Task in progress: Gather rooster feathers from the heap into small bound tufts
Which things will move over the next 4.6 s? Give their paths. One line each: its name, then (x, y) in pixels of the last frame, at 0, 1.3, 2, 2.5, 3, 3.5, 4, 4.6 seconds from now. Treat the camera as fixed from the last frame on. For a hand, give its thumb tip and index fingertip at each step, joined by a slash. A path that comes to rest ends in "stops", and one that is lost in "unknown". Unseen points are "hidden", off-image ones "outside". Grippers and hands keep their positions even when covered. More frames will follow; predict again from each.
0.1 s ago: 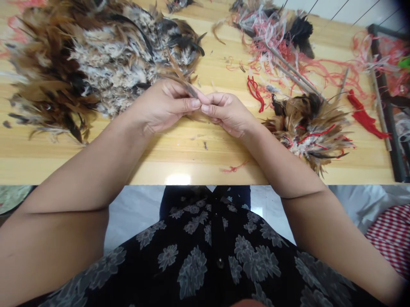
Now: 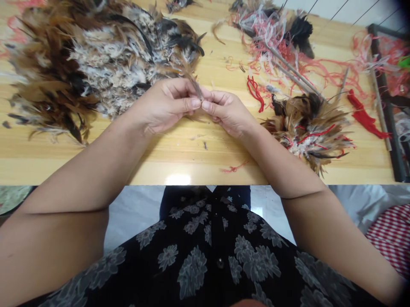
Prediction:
small tuft of brown rooster feathers: (195, 87) (206, 74) (206, 75) (200, 80) (197, 81) (215, 69) (208, 73) (203, 78)
left hand: (214, 105)/(199, 99) (184, 102)/(185, 103) (207, 85)/(187, 91) (206, 87)/(186, 83) (205, 89)/(188, 82) (204, 92)/(190, 91) (216, 102)/(198, 102) (210, 83)/(194, 87)
right hand: (185, 96)/(197, 107) (192, 87)/(204, 100) (196, 88)/(204, 101) (188, 94)/(197, 104) (185, 97)/(198, 106) (201, 71)/(207, 97) (192, 77)/(202, 99) (187, 89)/(200, 102)

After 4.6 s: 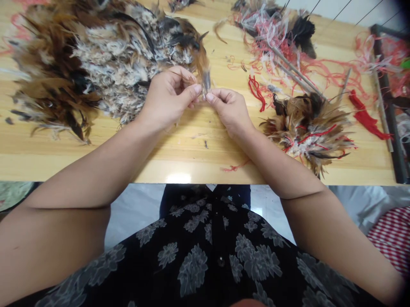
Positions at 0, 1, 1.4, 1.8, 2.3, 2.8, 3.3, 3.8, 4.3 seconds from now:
small tuft of brown rooster feathers: (205, 77) (215, 69) (213, 70) (212, 70) (204, 77) (204, 79) (211, 71) (200, 73) (200, 74)
left hand: (212, 81)/(195, 85) (184, 85)/(180, 81) (177, 89)/(187, 84) (187, 67)/(175, 69) (202, 73)/(180, 73) (201, 77)/(197, 81) (214, 84)/(198, 82) (214, 87)/(196, 98) (213, 92)/(194, 94)
right hand: (188, 88)/(201, 101) (204, 78)/(207, 96) (202, 83)/(206, 99) (202, 85)/(205, 100) (190, 88)/(199, 102) (187, 88)/(201, 103) (189, 75)/(209, 101) (183, 88)/(199, 106) (183, 86)/(203, 104)

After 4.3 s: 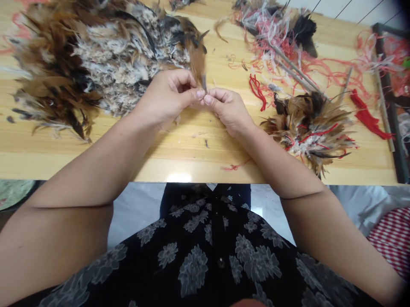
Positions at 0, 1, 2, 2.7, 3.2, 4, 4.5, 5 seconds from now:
small tuft of brown rooster feathers: (201, 72) (210, 69) (210, 70) (205, 72) (203, 73) (221, 60) stops
left hand: (214, 91)/(194, 93) (194, 76)/(175, 70) (209, 94)/(195, 91) (209, 89)/(185, 86) (206, 96)/(184, 88) (206, 106)/(204, 102) (206, 77)/(192, 79) (202, 106)/(201, 106)
right hand: (183, 85)/(203, 103) (193, 72)/(209, 97) (191, 79)/(204, 98) (191, 81)/(203, 99) (188, 84)/(205, 102) (209, 64)/(216, 92) (208, 73)/(212, 93) (209, 78)/(210, 91)

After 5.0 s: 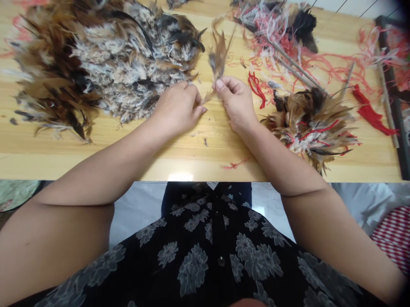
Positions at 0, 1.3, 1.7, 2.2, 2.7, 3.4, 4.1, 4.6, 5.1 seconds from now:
small tuft of brown rooster feathers: (218, 59) (203, 68) (206, 67) (237, 47) (233, 45) (213, 61) (209, 66) (214, 64) (214, 63)
left hand: (202, 105)/(200, 105) (231, 106)/(220, 97) (227, 88)/(217, 87) (206, 93)/(209, 97) (214, 87)/(210, 95) (208, 85)/(206, 92) (210, 90)/(204, 94) (212, 88)/(203, 90) (212, 92)/(203, 90)
right hand: (208, 77)/(209, 90) (187, 81)/(204, 99) (189, 79)/(207, 100) (222, 66)/(224, 80) (222, 67)/(226, 79) (198, 81)/(211, 94) (194, 87)/(207, 99) (198, 75)/(210, 94) (198, 78)/(213, 94)

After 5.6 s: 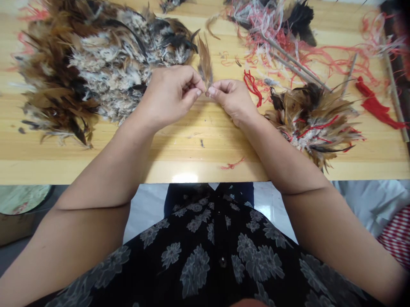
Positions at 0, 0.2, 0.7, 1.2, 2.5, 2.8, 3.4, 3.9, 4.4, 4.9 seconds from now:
small tuft of brown rooster feathers: (206, 66) (206, 66) (203, 69) (204, 69) (199, 66) (208, 60) (211, 61) (210, 60) (212, 60) (204, 64)
left hand: (207, 96)/(197, 92) (208, 95)/(198, 94) (206, 94)/(198, 94) (211, 89)/(198, 80) (212, 87)/(194, 90) (168, 69)/(167, 67) (160, 104)/(155, 105) (161, 96)/(154, 98) (201, 87)/(190, 85) (205, 89)/(195, 88)
right hand: (191, 84)/(209, 97) (191, 80)/(209, 97) (187, 81)/(206, 99) (193, 90)/(206, 101) (186, 91)/(202, 102) (196, 80)/(208, 97) (199, 73)/(210, 97) (195, 75)/(213, 96) (195, 76)/(209, 95) (187, 83)/(203, 98)

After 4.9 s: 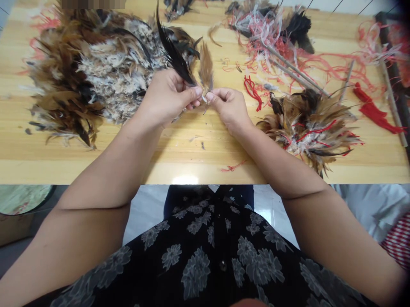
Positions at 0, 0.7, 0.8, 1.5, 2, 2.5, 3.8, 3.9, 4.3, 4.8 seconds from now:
small tuft of brown rooster feathers: (206, 70) (217, 65) (216, 65) (213, 66) (207, 70) (214, 66) (216, 63) (217, 62) (212, 67) (207, 74)
long black rooster feather: (176, 58) (211, 48) (211, 48) (207, 48) (200, 53) (211, 44) (219, 33) (221, 32) (215, 36) (210, 50)
left hand: (206, 93)/(197, 92) (185, 106)/(184, 103) (184, 110)/(183, 106) (197, 87)/(184, 83) (211, 89)/(193, 91) (189, 97)/(190, 100) (198, 78)/(186, 80) (198, 74)/(187, 79) (205, 76)/(187, 82) (212, 77)/(200, 86)
right hand: (189, 88)/(205, 102) (198, 81)/(210, 98) (199, 79)/(210, 98) (200, 88)/(208, 99) (189, 88)/(208, 104) (200, 86)/(211, 100) (195, 82)/(210, 100) (197, 81)/(210, 99) (193, 83)/(210, 101) (188, 92)/(209, 106)

